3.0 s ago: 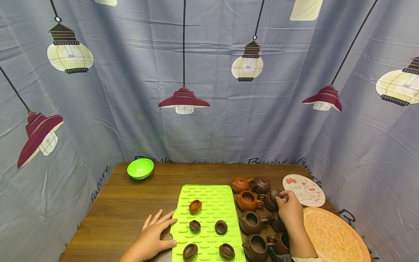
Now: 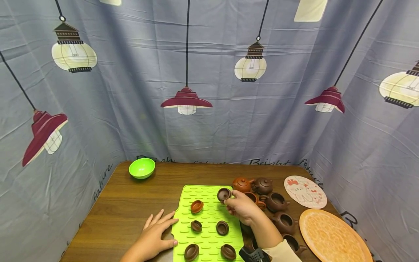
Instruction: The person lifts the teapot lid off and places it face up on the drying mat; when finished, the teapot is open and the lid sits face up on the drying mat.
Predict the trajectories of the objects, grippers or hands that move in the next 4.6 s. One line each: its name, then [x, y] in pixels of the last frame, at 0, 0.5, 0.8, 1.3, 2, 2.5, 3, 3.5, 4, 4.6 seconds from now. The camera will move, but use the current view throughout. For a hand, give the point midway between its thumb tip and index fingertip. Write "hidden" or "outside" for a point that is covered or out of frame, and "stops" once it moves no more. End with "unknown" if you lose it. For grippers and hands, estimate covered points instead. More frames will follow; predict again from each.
dark brown teapot lid: [224, 195] [220, 203] [219, 206] [219, 205] [223, 203] stops
small orange-red teapot lid: [242, 182] [242, 182] [242, 182] [242, 182] [242, 182] [241, 181] [241, 181] [242, 180] [246, 176] [246, 175]
right hand: [229, 199] [224, 208] [224, 210] [225, 207] [245, 182] [249, 178] [246, 181] [247, 181] [253, 179] [249, 176]

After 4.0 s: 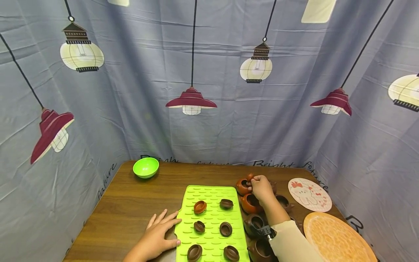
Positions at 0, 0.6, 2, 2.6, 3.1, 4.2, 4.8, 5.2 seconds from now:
small orange-red teapot lid: [250, 178] [250, 176] [217, 178] [205, 183] [202, 191] stops
right hand: [257, 181] [253, 177] [220, 181] [208, 186] [205, 194] [236, 179] [270, 179] [275, 184]

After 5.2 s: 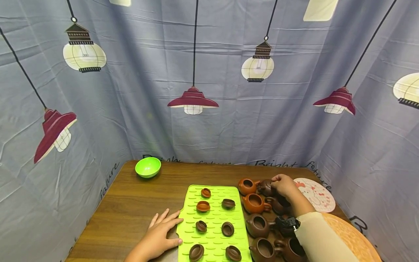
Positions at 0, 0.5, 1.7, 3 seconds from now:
small dark brown teapot lid: [270, 184] [270, 183] [263, 175] hidden
right hand: [277, 184] [277, 184] [265, 178] unknown

